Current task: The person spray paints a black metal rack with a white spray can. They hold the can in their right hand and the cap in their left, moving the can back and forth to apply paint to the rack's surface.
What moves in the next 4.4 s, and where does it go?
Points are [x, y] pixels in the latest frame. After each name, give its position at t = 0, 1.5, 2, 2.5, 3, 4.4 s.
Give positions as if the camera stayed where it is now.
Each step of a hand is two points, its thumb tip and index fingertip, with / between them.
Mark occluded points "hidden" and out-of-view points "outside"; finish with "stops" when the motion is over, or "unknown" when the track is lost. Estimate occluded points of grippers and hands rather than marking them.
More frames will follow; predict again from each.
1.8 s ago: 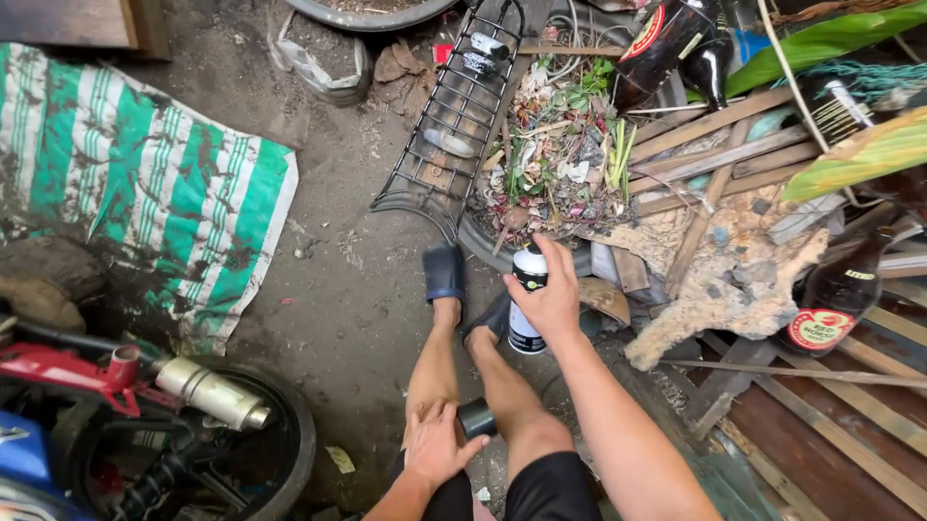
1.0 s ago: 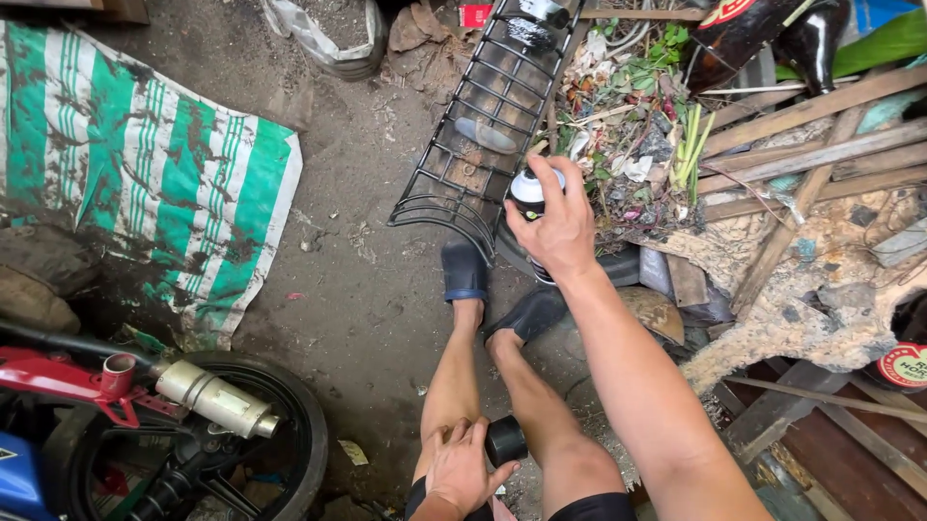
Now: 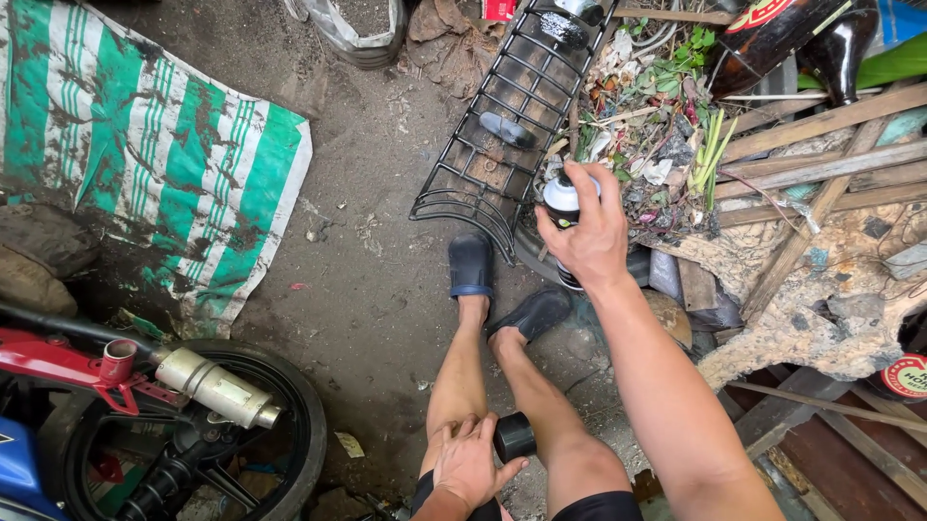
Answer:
white spray paint can: [569, 226] [568, 243] [563, 251] [548, 245] [547, 234] [544, 229]
right hand: [541, 206]/[568, 168] [539, 231]/[566, 198] [536, 241]/[557, 207] [521, 235]/[541, 202] [520, 227]/[543, 192] [521, 219]/[537, 185]

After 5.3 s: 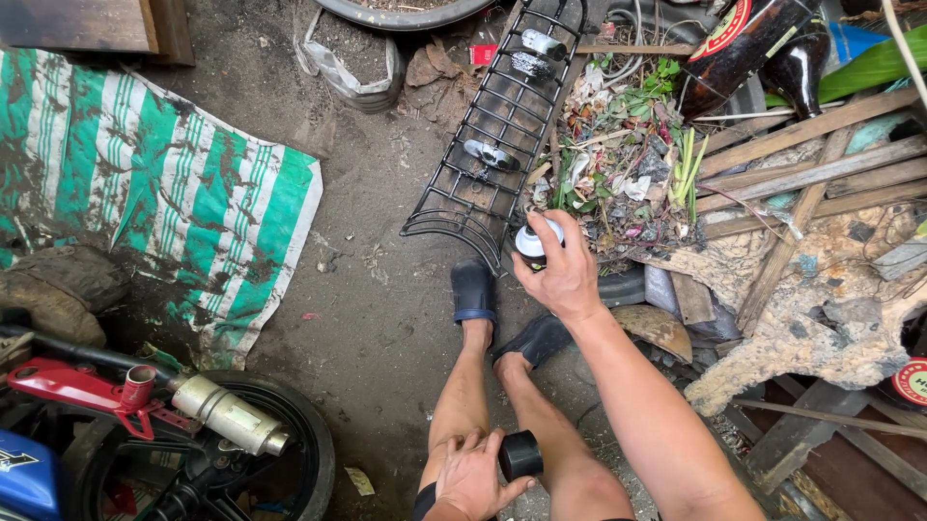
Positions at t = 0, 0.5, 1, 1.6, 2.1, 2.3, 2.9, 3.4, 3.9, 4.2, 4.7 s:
white spray paint can: [539, 258] [545, 273] [547, 289] [550, 281] [558, 274] [555, 294] [543, 257] [545, 243] [559, 251] [524, 225] [540, 237]
black spray can cap: [520, 454] [520, 456] [519, 456] [518, 456] [518, 454] [519, 452] [518, 450] [514, 448] [513, 447] [510, 444] [453, 429]
left hand: [533, 481]/[503, 434] [532, 482]/[502, 436] [531, 481]/[502, 435] [530, 479]/[500, 434] [532, 477]/[502, 433] [532, 474]/[500, 431] [529, 473]/[499, 428] [528, 470]/[499, 427] [525, 470]/[495, 427] [521, 466]/[493, 426] [467, 454]/[428, 408]
right hand: [516, 250]/[533, 218] [524, 264]/[541, 232] [525, 275]/[543, 246] [524, 265]/[549, 236] [528, 255]/[555, 224] [531, 279]/[555, 249] [517, 244]/[540, 213] [523, 221]/[547, 191] [537, 228]/[567, 196] [495, 214]/[516, 176] [510, 215]/[546, 174]

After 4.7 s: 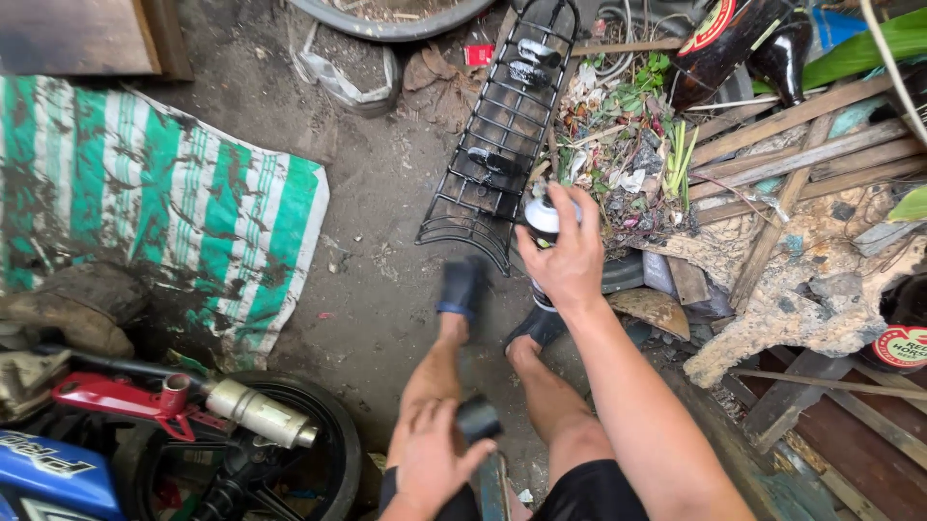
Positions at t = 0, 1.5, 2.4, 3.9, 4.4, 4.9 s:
white spray paint can: [549, 246] [384, 210] [354, 164] [405, 167] [361, 144] [408, 148]
black spray can cap: [478, 420] [156, 198] [81, 117] [79, 120] [105, 119] [106, 140]
left hand: [492, 441]/[453, 402] [143, 219]/[159, 166] [67, 138]/[102, 89] [57, 138]/[98, 93] [87, 137]/[123, 90] [93, 161]/[121, 110]
right hand: [520, 227]/[552, 190] [417, 192]/[463, 224] [381, 157]/[409, 194] [439, 160]/[462, 199] [390, 126]/[425, 156] [438, 125]/[476, 152]

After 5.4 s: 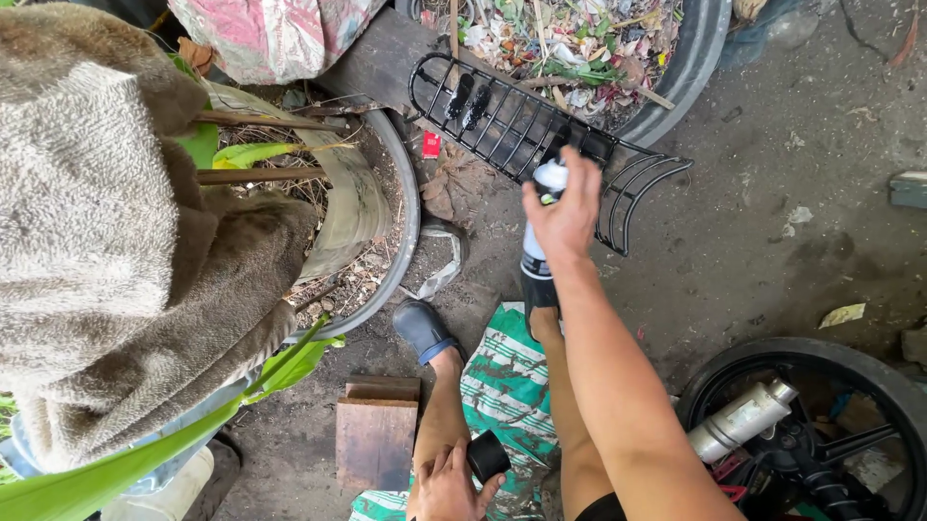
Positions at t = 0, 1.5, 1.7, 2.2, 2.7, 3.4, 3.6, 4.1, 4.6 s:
white spray paint can: [545, 219] [530, 222] [555, 197] [555, 183] [541, 185] [532, 165] [513, 161] [484, 164] [478, 164]
right hand: [526, 184]/[563, 150] [511, 189]/[541, 149] [543, 162]/[585, 124] [545, 146]/[585, 106] [528, 149]/[569, 106] [519, 126]/[561, 83] [495, 125]/[534, 79] [461, 129]/[492, 79] [449, 131]/[482, 79]

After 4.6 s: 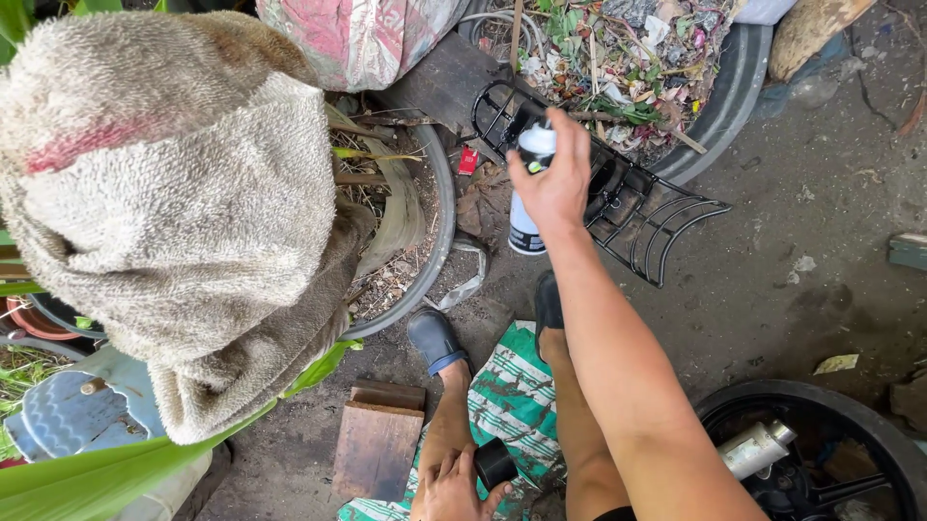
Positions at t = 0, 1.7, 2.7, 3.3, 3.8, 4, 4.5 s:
white spray paint can: [533, 188] outside outside outside [773, 493] outside [594, 317]
black spray can cap: [494, 463] outside outside outside outside outside [393, 455]
left hand: [513, 476]/[472, 444] outside outside outside outside outside/[412, 479] [401, 471]/[389, 424]
right hand: [509, 154]/[550, 111] outside outside outside [875, 491]/[854, 475] outside/[678, 418] [582, 289]/[629, 282]

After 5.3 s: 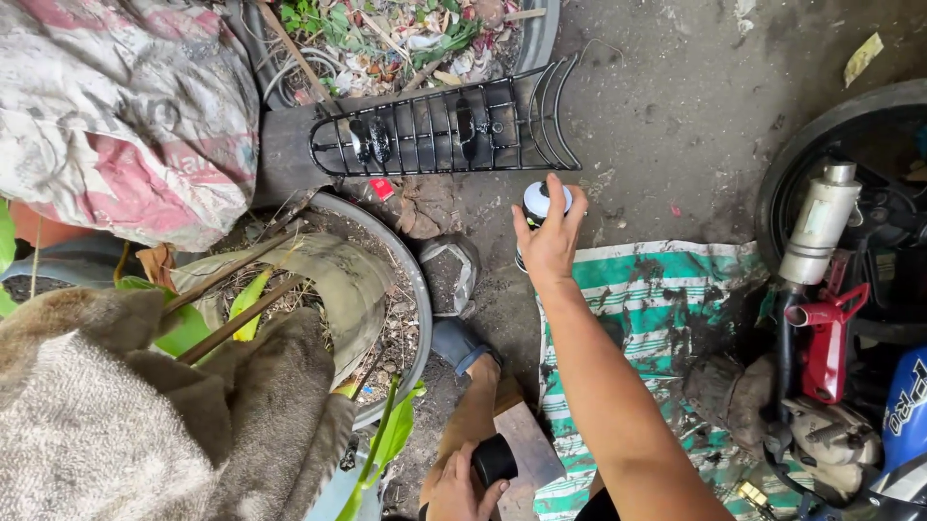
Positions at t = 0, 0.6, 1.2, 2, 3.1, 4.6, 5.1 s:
white spray paint can: [539, 226] [533, 221] [535, 257] [604, 250] [761, 179] [682, 178] [657, 184]
black spray can cap: [492, 460] [499, 459] [513, 463] [546, 451] [747, 356] [765, 345] [755, 350]
left hand: [507, 476]/[475, 440] [512, 475]/[482, 437] [527, 478]/[495, 441] [559, 463]/[523, 432] [758, 362]/[716, 346] [783, 344]/[725, 330] [773, 348]/[717, 336]
right hand: [517, 207]/[549, 179] [510, 199]/[543, 166] [513, 237]/[542, 204] [580, 233]/[616, 193] [728, 145]/[698, 111] [649, 190]/[659, 153] [627, 192]/[631, 156]

